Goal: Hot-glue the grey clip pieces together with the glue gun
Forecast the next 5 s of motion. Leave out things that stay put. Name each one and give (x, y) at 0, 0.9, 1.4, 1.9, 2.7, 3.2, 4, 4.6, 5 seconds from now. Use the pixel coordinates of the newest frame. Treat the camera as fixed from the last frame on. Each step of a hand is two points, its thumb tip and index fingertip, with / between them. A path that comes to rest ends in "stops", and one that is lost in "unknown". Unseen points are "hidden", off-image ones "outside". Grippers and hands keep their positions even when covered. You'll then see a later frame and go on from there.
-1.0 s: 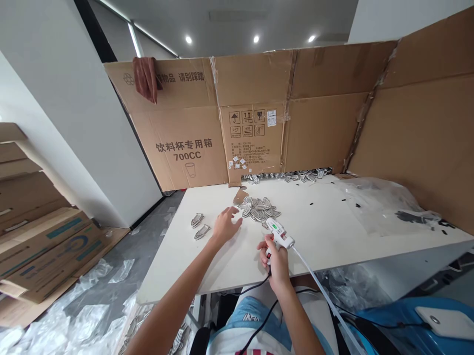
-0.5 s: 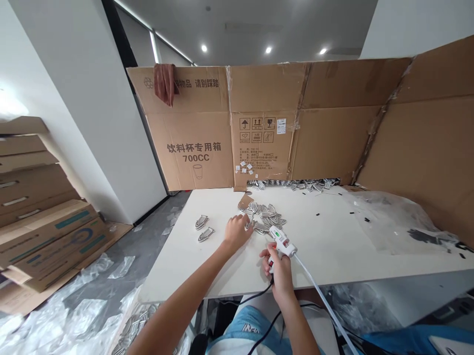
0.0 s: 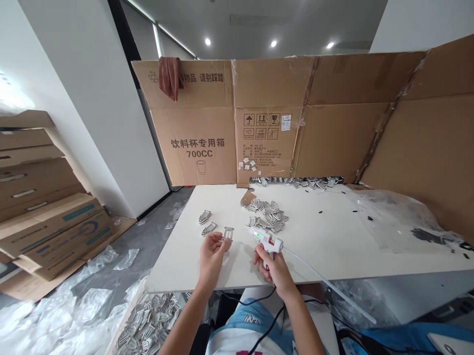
white hot glue gun: (268, 243) (256, 248) (257, 248) (257, 248) (257, 247) (268, 245) (258, 249) stops
left hand: (229, 238)/(224, 239) (236, 242)/(234, 240) (236, 242)/(234, 240) (236, 242)/(234, 240) (233, 242)/(231, 239) (230, 239)/(221, 236) (233, 241)/(228, 238) stops
right hand: (258, 246)/(257, 253) (250, 254)/(250, 261) (249, 254)/(252, 264) unknown

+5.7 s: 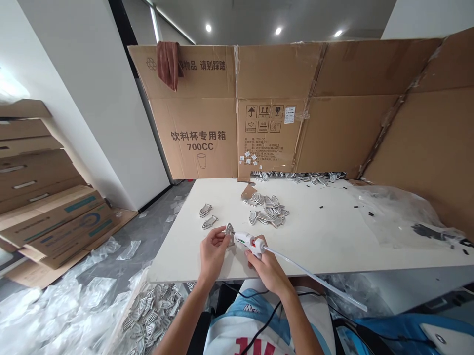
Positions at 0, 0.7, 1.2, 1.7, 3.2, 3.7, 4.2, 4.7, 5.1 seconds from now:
white hot glue gun: (253, 244) (287, 234) (289, 235) (269, 236) (257, 244) (257, 242) (257, 242) (263, 243) (262, 243)
grey clip piece: (230, 234) (222, 230) (209, 234) (209, 234) (209, 234) (209, 234) (209, 234) hidden hidden
grey clip piece: hidden hidden (253, 216) (239, 231) (233, 229) (232, 229) (231, 228) (223, 227) (226, 234)
left hand: (233, 233)/(228, 229) (227, 226)/(228, 225) (254, 221)/(257, 208) (237, 228)/(235, 225) (234, 232)/(232, 231) (233, 231)/(230, 229) (231, 229)/(228, 228) (231, 230)/(229, 229) (231, 230)/(223, 228)
right hand: (247, 250)/(251, 249) (274, 234)/(276, 238) (274, 235)/(278, 237) (259, 241)/(258, 243) (254, 250)/(253, 258) (251, 249)/(252, 250) (250, 249)/(252, 251) (255, 248)/(255, 254) (254, 249)/(254, 256)

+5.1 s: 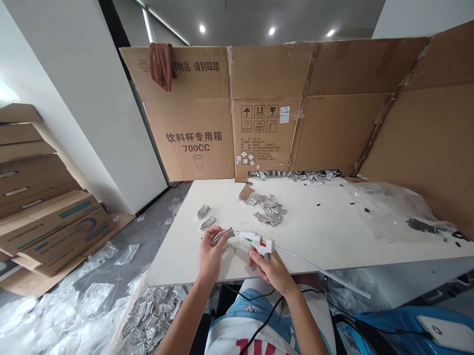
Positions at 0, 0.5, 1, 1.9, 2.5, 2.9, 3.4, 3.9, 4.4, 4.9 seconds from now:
white hot glue gun: (259, 243) (257, 244) (257, 244) (257, 244) (256, 242) (255, 242) (266, 238) (267, 237) stops
grey clip piece: (224, 235) (229, 236) (230, 238) (230, 239) (229, 238) (228, 236) (227, 238) (226, 240) (244, 249) (243, 250)
left hand: (229, 231)/(220, 229) (230, 232)/(221, 229) (231, 234)/(223, 231) (231, 234)/(221, 234) (231, 234)/(218, 238) (230, 234)/(216, 238) (228, 233)/(218, 234) (227, 236)/(220, 233) (251, 247)/(247, 245) (250, 250)/(248, 241)
right hand: (251, 249)/(252, 256) (249, 250)/(251, 257) (250, 249)/(250, 255) (249, 251)/(252, 258) (247, 248)/(249, 254) (247, 252)/(248, 254) (257, 245)/(256, 248) stops

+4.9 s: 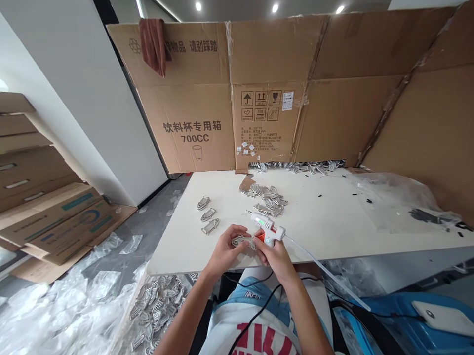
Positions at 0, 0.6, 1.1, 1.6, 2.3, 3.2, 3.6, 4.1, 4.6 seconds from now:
left hand: (250, 241)/(248, 232) (249, 245)/(250, 236) (248, 243)/(250, 235) (247, 243)/(250, 236) (248, 244)/(251, 238) (248, 244)/(251, 239) (244, 243)/(249, 238) (245, 239)/(249, 237) (243, 233)/(247, 243)

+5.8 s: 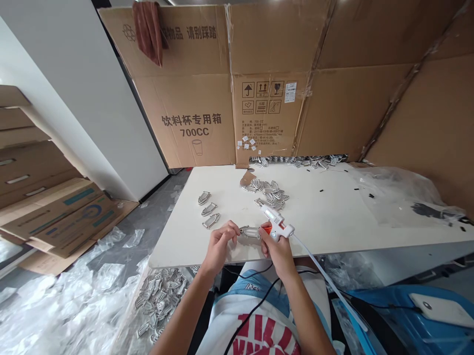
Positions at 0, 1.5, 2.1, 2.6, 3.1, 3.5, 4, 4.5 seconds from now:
white hot glue gun: (277, 224) (269, 227) (290, 222) (295, 216) (303, 216) (301, 216) (301, 217) (281, 218)
grey clip piece: (249, 232) (208, 216) (209, 216) (204, 218) stops
grey clip piece: hidden hidden hidden hidden hidden hidden (272, 194) (261, 225)
left hand: (235, 230)/(234, 249) (214, 216)/(211, 213) (214, 216)/(213, 206) (265, 192)/(262, 185) (273, 195)/(273, 190) (277, 196)/(282, 193) (276, 199)/(279, 194) (262, 225)/(265, 220)
right hand: (260, 227)/(263, 228) (257, 230)/(257, 234) (272, 221)/(276, 223) (280, 214)/(281, 220) (286, 213)/(287, 217) (285, 214)/(286, 218) (288, 212)/(287, 218) (265, 221)/(266, 221)

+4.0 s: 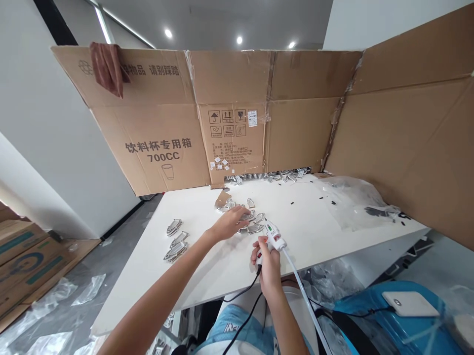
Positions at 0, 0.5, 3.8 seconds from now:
white hot glue gun: (274, 239) (254, 243) (235, 261)
grey clip piece: (245, 217) (233, 256) (193, 250)
left hand: (250, 222)/(253, 217) (233, 257)/(237, 248) (196, 254)/(193, 248)
right hand: (260, 236)/(262, 241) (237, 251)/(240, 249) (224, 269)/(225, 272)

